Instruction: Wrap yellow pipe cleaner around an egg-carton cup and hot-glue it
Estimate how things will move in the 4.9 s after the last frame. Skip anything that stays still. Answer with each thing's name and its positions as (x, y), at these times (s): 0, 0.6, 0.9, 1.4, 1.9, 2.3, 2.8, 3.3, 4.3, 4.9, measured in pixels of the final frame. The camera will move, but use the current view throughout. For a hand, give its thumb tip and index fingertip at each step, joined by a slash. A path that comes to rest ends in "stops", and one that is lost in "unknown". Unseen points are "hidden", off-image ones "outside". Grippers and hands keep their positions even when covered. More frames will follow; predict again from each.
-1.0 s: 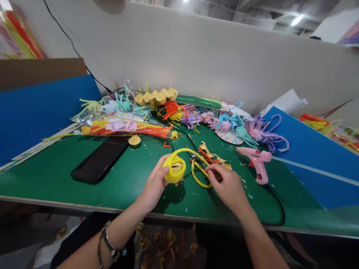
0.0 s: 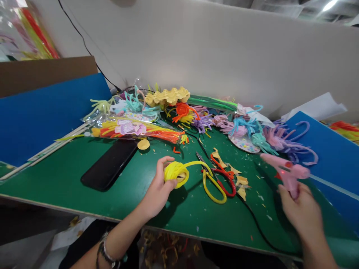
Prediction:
pink hot glue gun: (266, 181) (245, 184) (244, 184) (243, 185) (242, 184) (241, 184) (242, 185) (245, 195) (291, 193) (286, 195)
left hand: (174, 180)/(172, 161) (176, 175)/(178, 162) (175, 179)/(178, 161) (181, 180)/(180, 162) (183, 184)/(182, 164) (184, 184)/(182, 164) (182, 184)/(181, 163) (180, 179)/(178, 164) (173, 168)/(180, 167) (172, 176)/(177, 166)

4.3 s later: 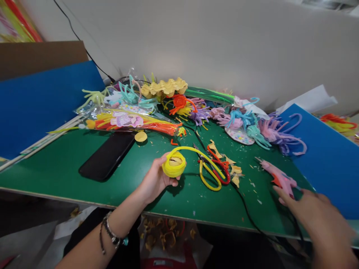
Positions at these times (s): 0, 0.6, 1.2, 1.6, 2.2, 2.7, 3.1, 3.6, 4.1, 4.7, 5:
scissors with red and yellow handles: (210, 167) (210, 167) (207, 166) (237, 184) (208, 180) (207, 180) (209, 183) (205, 183) (203, 182) (200, 181) (201, 184)
left hand: (171, 157)/(178, 157) (170, 165)/(175, 156) (171, 164)/(173, 153) (170, 163)/(169, 149) (174, 166)/(173, 151) (174, 166)/(176, 152) (178, 171)/(181, 155) (182, 170)/(183, 159) (181, 168)/(182, 159) (180, 168)/(178, 156) (181, 169)/(179, 159)
right hand: (273, 184)/(285, 193) (220, 182)/(219, 180) (217, 175)/(216, 176) (242, 190)/(252, 197) (202, 197)/(213, 187) (203, 204)/(214, 189) (205, 208)/(215, 191) (199, 202)/(216, 190) (201, 188)/(213, 188) (194, 186)/(206, 185) (193, 187)/(207, 191)

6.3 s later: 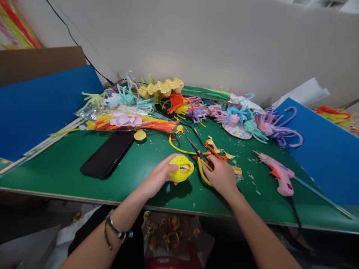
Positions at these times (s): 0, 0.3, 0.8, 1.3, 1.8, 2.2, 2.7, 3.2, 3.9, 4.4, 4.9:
egg-carton cup wrapped in yellow pipe cleaner: (181, 168) (181, 172) (175, 169) (176, 161) (165, 162) (175, 144) (201, 139) (200, 138) (199, 143) stops
scissors with red and yellow handles: (203, 161) (204, 161) (209, 158) (210, 157) (209, 163) (210, 160) stops
left hand: (181, 166)/(185, 160) (178, 173)/(185, 163) (172, 169)/(177, 160) (178, 171)/(177, 153) (161, 148)/(176, 158) (176, 137)/(186, 143) (201, 140)/(202, 129) (201, 143)/(203, 130) (199, 148)/(202, 134) (196, 135)/(204, 135) (204, 143)/(204, 134)
right hand: (201, 163)/(206, 168) (201, 161)/(206, 166) (206, 158)/(207, 161) (203, 160)/(207, 154) (208, 164)/(209, 166) (215, 161)/(210, 163) (215, 129)/(201, 128) (207, 138)/(199, 132) (207, 142)/(205, 137) (202, 146)/(201, 134) (203, 147)/(202, 138)

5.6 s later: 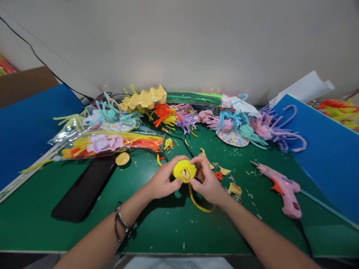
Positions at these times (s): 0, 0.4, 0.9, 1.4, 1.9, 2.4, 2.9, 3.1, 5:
egg-carton cup wrapped in yellow pipe cleaner: (185, 171) (184, 169) (184, 170) (187, 173) (186, 173) (188, 176) (191, 166) (191, 166) (177, 187)
left hand: (184, 180)/(190, 162) (187, 179)/(188, 157) (190, 180)/(188, 162) (191, 183)/(191, 166) (191, 185)/(192, 165) (191, 189)/(195, 163) (172, 179)/(176, 162) (124, 181)/(123, 166) (218, 156)/(224, 124)
right hand: (188, 182)/(191, 165) (186, 180)/(192, 164) (185, 182)/(193, 167) (189, 184)/(196, 170) (191, 174)/(194, 168) (197, 168)/(195, 168) (198, 162)/(194, 158) (197, 161)/(195, 158) (169, 176)/(162, 145)

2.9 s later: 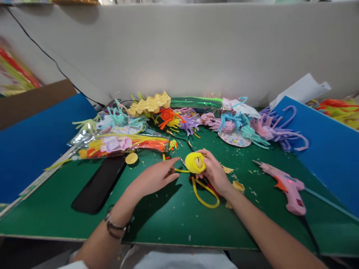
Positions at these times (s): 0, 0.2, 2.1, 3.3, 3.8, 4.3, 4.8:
egg-carton cup wrapped in yellow pipe cleaner: (195, 162) (195, 163) (182, 180) stops
clear bag of orange and yellow pipe cleaners: (123, 146) (123, 146) (123, 146) (118, 148) (119, 145) (119, 134) (116, 121)
left hand: (178, 175)/(181, 161) (134, 177)/(133, 164) (218, 148)/(223, 121) (151, 144)/(151, 136) (150, 147)/(158, 136) (141, 132)/(156, 136) (148, 116)/(156, 128)
right hand: (201, 158)/(198, 156) (201, 158)/(198, 156) (176, 166)/(169, 141) (206, 160)/(198, 162) (199, 159)/(193, 162) (167, 136)/(167, 136) (175, 130)/(175, 134)

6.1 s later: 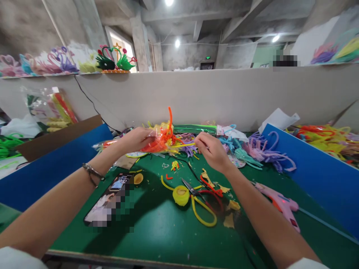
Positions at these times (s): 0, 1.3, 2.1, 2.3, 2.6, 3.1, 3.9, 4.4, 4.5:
egg-carton cup wrapped in yellow pipe cleaner: (181, 196) (181, 196) (188, 203) (187, 205) (187, 198) (184, 195) (180, 191) (177, 186) (177, 187)
pink hot glue gun: (282, 203) (282, 203) (282, 203) (282, 203) (282, 203) (282, 203) (283, 196) (213, 171) (212, 170)
clear bag of orange and yellow pipe cleaners: (137, 143) (119, 167) stops
long yellow pipe cleaner: (185, 146) (198, 175) (193, 169) stops
left hand: (153, 137)/(152, 144) (170, 197)/(168, 175) (188, 213)/(189, 195) (186, 213)/(190, 200) (185, 203)/(188, 186) (186, 205)/(185, 184) (181, 199)/(181, 180) (181, 195)/(178, 178) (181, 195)/(178, 177)
right hand: (196, 138)/(198, 149) (222, 197)/(227, 204) (193, 212)/(190, 187) (188, 217)/(185, 195) (190, 206)/(189, 191) (197, 199)/(198, 186) (265, 193)/(282, 203) (208, 187)/(215, 178) (206, 185)/(213, 175)

